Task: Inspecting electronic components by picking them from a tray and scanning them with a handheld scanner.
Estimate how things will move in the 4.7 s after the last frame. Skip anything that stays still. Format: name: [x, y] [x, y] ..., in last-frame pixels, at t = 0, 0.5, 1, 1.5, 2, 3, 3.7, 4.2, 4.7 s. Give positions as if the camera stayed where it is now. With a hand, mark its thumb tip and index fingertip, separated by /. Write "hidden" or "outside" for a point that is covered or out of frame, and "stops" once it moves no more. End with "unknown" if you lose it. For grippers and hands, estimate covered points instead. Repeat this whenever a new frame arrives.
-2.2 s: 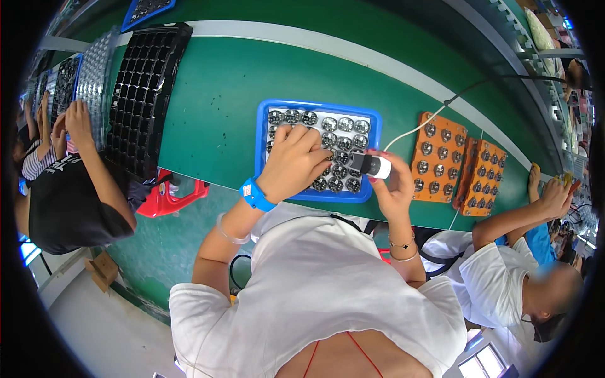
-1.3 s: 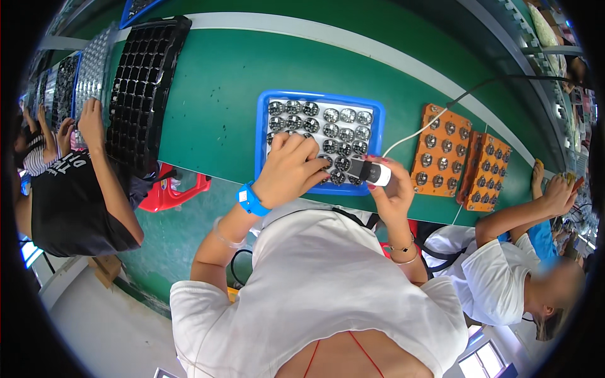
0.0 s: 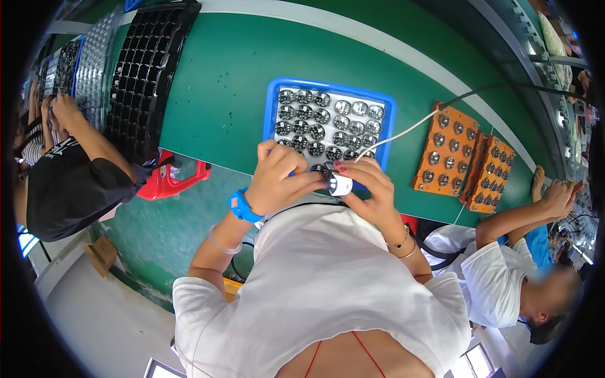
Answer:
white and grey corded handheld scanner: [337, 183] [352, 169] [348, 162] [351, 147] [372, 133] [371, 112] [375, 100] [330, 103] [353, 112]
round black and silver component: [322, 99] [322, 99] [322, 99] [322, 99] [322, 99] [322, 99] [324, 105] [310, 98] [305, 100]
left hand: [320, 188]/[317, 178] [314, 165]/[314, 157] [317, 168]/[319, 161] [319, 150]/[318, 140] [320, 153]/[319, 144] [323, 125]/[323, 116] [324, 118]/[322, 108] [307, 113]/[308, 104] [305, 122]/[304, 111]
right hand: [340, 191]/[339, 171] [354, 177]/[359, 154] [350, 172]/[356, 149] [354, 157]/[358, 134] [370, 148]/[383, 123] [372, 124]/[383, 99] [376, 113]/[388, 90] [336, 117]/[336, 94] [353, 124]/[361, 101]

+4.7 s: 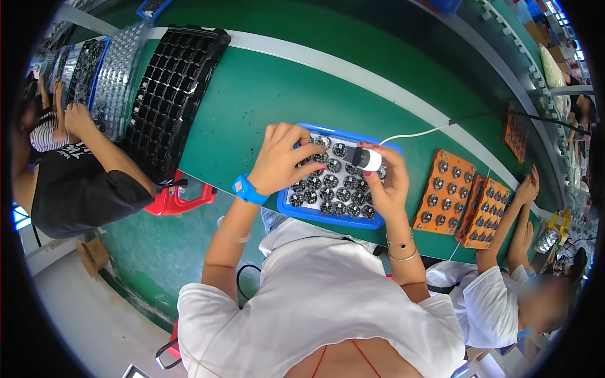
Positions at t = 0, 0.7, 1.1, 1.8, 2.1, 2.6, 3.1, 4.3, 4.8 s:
white and grey corded handheld scanner: [364, 159] [365, 168] [338, 184] [349, 193] [337, 198] [353, 201] [336, 215] [343, 195] [326, 200]
round black and silver component: [320, 157] [323, 157] [323, 173] [316, 168] stops
left hand: [320, 163]/[320, 154] [320, 172]/[319, 162] [316, 184]/[317, 175] [314, 193]/[314, 184] [318, 199]/[316, 191] [312, 202]/[312, 194] [320, 218]/[319, 211] [299, 207]/[296, 195] [304, 201]/[304, 193]
right hand: [364, 169]/[372, 149] [364, 180]/[375, 160] [344, 192]/[346, 173] [350, 201]/[357, 184] [339, 206]/[341, 189] [353, 210]/[364, 192] [339, 222]/[343, 205] [345, 205]/[353, 186] [330, 205]/[331, 188]

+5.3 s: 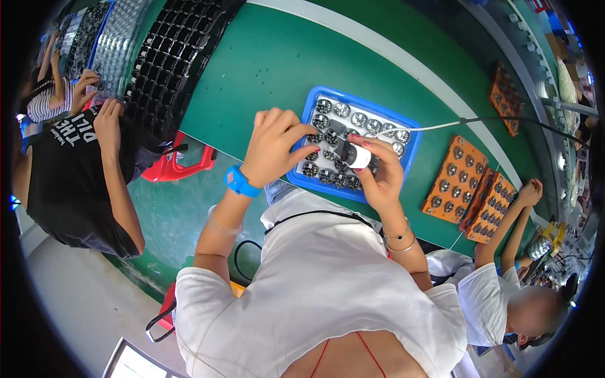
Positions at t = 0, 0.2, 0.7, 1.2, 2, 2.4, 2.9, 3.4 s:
white and grey corded handheld scanner: [354, 154] [344, 151] [363, 140] [352, 135] [377, 126] [353, 120] [425, 129] [463, 172]
blue tray of round components: [354, 145] [354, 145] [354, 145] [354, 145] [354, 145] [354, 145] [351, 150] [357, 108]
round black and silver component: [314, 136] [327, 142] [313, 142] hidden hidden hidden hidden hidden
round black and silver component: [323, 106] [323, 106] [323, 106] [323, 106] [323, 106] [334, 112] hidden hidden
left hand: [315, 151]/[310, 140] [317, 153]/[318, 145] [313, 149]/[312, 141] [321, 134]/[322, 126] [322, 135]/[321, 124] [328, 124]/[330, 117] [316, 138]/[316, 99] [335, 157]/[338, 103]
right hand: [355, 165]/[363, 144] [348, 161]/[351, 141] [361, 154]/[372, 131] [354, 147]/[360, 125] [381, 137]/[393, 116] [357, 129]/[361, 109] [433, 147]/[444, 129] [468, 185]/[475, 173]

